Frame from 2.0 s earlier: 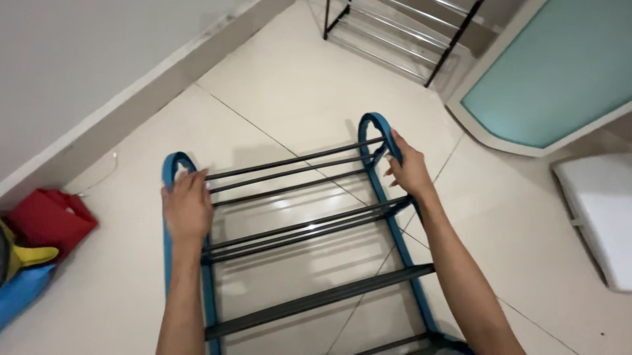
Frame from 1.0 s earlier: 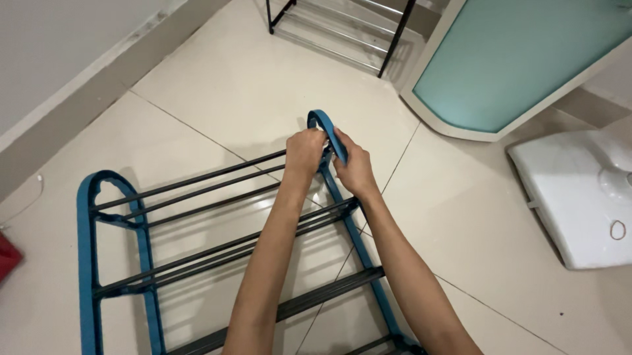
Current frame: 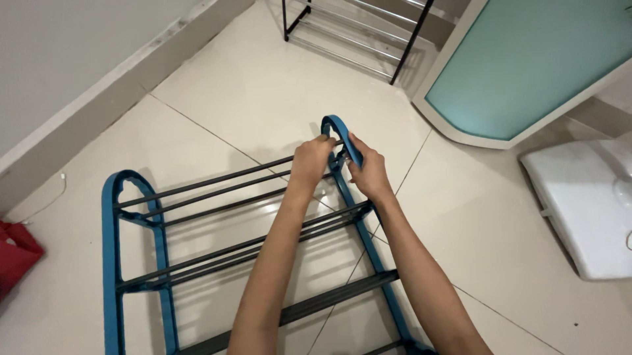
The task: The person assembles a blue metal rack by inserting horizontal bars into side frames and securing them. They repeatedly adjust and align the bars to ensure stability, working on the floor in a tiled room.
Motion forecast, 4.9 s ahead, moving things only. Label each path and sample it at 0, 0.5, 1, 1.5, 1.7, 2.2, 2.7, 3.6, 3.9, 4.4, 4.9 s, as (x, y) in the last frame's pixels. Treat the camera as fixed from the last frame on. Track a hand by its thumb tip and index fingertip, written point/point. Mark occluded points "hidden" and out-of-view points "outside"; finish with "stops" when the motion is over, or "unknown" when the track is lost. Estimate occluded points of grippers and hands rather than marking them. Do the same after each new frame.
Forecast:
blue shoe rack with black bars: (265, 272) (266, 269) (271, 250) (280, 247) (279, 247) (277, 245) (276, 245) (279, 246) (279, 244) (274, 242) (253, 275)
left hand: (328, 148)/(334, 145) (235, 177)/(245, 164) (128, 232)/(136, 203) (125, 212)/(121, 193) (125, 213)/(122, 194) (126, 212)/(124, 195) (124, 211)/(123, 195) (136, 209)/(122, 194) (141, 210)/(125, 192) (140, 216)/(126, 198) (248, 237)/(247, 227)
right hand: (353, 162)/(351, 131) (356, 160)/(353, 130) (357, 135)/(354, 109) (213, 225)/(211, 216) (173, 232)/(175, 227) (161, 235)/(160, 231) (163, 232)/(153, 225) (161, 236)/(151, 231) (183, 229)/(164, 223) (280, 204)/(278, 195) (266, 227)/(260, 223)

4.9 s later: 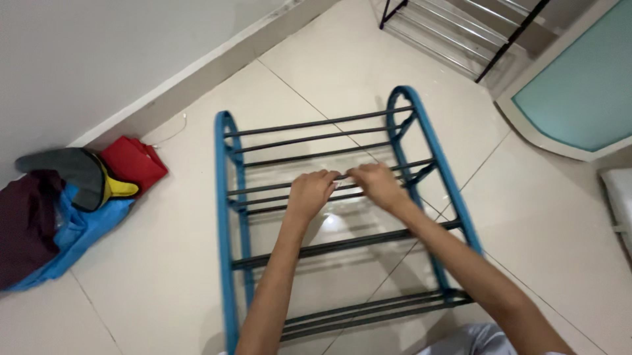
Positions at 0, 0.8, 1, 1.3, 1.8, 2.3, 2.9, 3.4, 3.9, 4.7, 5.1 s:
blue shoe rack with black bars: (336, 217) (337, 219) (334, 215) (331, 214) (332, 213) (331, 210) (352, 206) (353, 196) (358, 171) (364, 162) (367, 163)
left hand: (336, 185)/(336, 176) (408, 176)/(405, 173) (427, 171)/(431, 164) (423, 169)/(426, 166) (420, 168)/(421, 169) (417, 168)/(419, 162) (308, 179)/(302, 175) (252, 190)/(259, 161) (253, 141)/(246, 129) (251, 157)/(247, 141) (251, 156)/(248, 142)
right hand: (352, 179)/(348, 175) (421, 177)/(439, 142) (427, 178)/(437, 141) (429, 181)/(435, 142) (431, 178)/(439, 140) (431, 174)/(437, 137) (446, 161)/(455, 133) (432, 177)/(435, 138) (436, 153)/(439, 114) (284, 198)/(280, 194) (280, 199)/(283, 197)

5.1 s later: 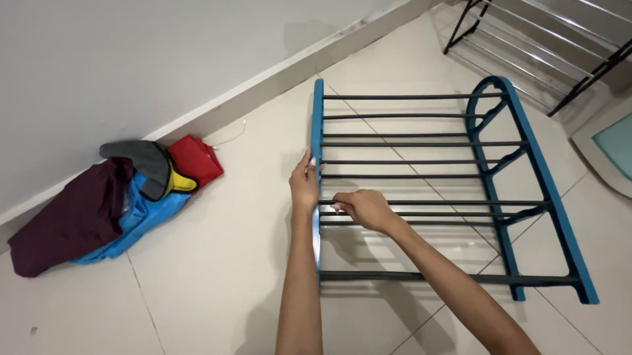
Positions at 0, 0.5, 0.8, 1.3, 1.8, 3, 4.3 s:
blue shoe rack with black bars: (427, 182) (427, 183) (427, 182) (429, 184) (426, 184) (412, 184) (423, 185)
left hand: (311, 163)/(309, 149) (311, 162)/(308, 149) (310, 162)/(308, 149) (313, 163)/(311, 150) (316, 166)/(311, 155) (528, 204)/(530, 202) (516, 204)/(518, 202)
right hand: (335, 206)/(337, 205) (336, 204)/(338, 203) (336, 206)/(339, 204) (333, 206)/(327, 201) (367, 211)/(362, 204) (555, 207)/(553, 186) (544, 202)/(558, 182)

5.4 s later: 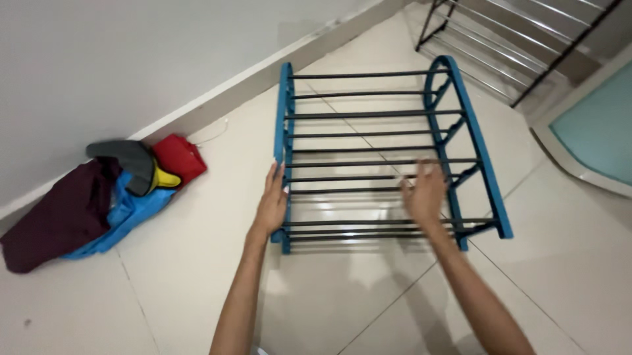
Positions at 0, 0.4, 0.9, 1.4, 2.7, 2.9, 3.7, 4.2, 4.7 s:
blue shoe rack with black bars: (377, 153) (377, 145) (380, 137) (379, 137) (382, 141) (383, 140) (383, 140) (382, 140) (376, 136)
left hand: (285, 189)/(282, 164) (286, 176)/(285, 152) (285, 165)/(281, 152) (283, 164)/(283, 151) (286, 167)/(283, 153) (286, 169)/(284, 153) (285, 168)/(284, 152) (284, 166)/(283, 154) (323, 183)/(322, 181)
right hand: (403, 179)/(418, 157) (319, 212)/(316, 203) (306, 198)/(303, 193) (299, 197)/(300, 192) (302, 197)/(301, 193) (302, 198)/(304, 197) (311, 198)/(308, 193) (310, 199)/(307, 197) (358, 201)/(356, 194)

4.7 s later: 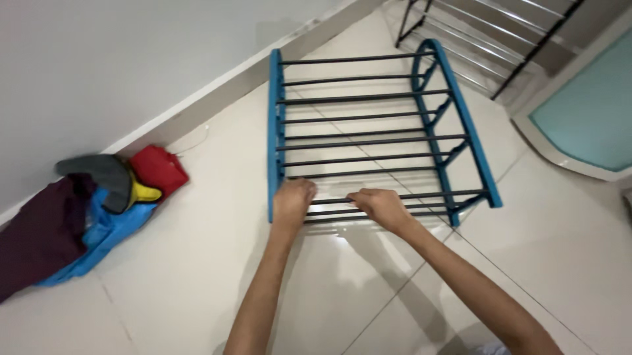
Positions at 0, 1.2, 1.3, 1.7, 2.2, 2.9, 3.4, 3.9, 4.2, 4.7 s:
blue shoe rack with black bars: (367, 136) (367, 134) (369, 134) (369, 133) (367, 133) (372, 135) (371, 135) (365, 145) (369, 149) (362, 138)
left hand: (315, 188)/(313, 186) (474, 189)/(475, 187) (474, 190)/(473, 189) (475, 191)/(471, 192) (469, 189)/(472, 189) (410, 178)/(410, 175) (304, 144)/(301, 137) (312, 155)/(301, 159) (305, 160)/(297, 167) (254, 126)/(241, 127)
right hand: (353, 206)/(350, 198) (487, 176)/(478, 169) (490, 175)/(475, 171) (490, 173)/(478, 168) (489, 174)/(477, 167) (470, 147)/(473, 148) (415, 136)/(417, 145) (450, 126)/(472, 117) (468, 127)/(473, 136) (490, 119)/(490, 123)

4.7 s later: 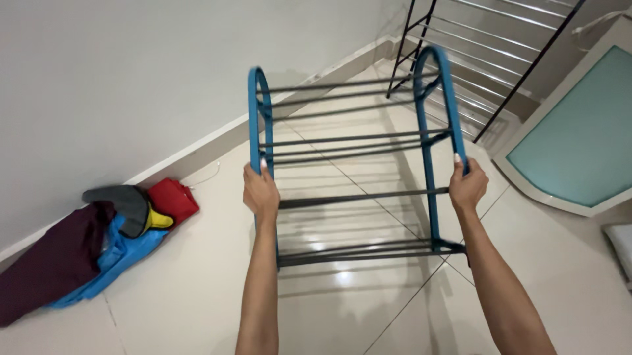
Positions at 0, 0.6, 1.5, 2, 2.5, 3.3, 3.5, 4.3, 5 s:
blue shoe rack with black bars: (354, 173) (344, 160) (339, 161) (338, 162) (346, 163) (307, 182) (303, 187) (338, 168) (345, 167)
left hand: (263, 163)/(253, 164) (229, 146)/(219, 140) (220, 130)/(174, 126) (220, 138)/(160, 132) (246, 134)/(182, 109) (395, 139)/(382, 111) (456, 136)/(433, 98) (454, 169)/(453, 82) (379, 119)/(362, 107)
right hand: (458, 157)/(460, 161) (465, 160)/(463, 161) (493, 105)/(494, 117) (489, 114)/(503, 114) (559, 82)/(522, 89) (466, 155)/(456, 159) (503, 137)/(472, 150) (502, 67)/(492, 105) (408, 101)/(416, 126)

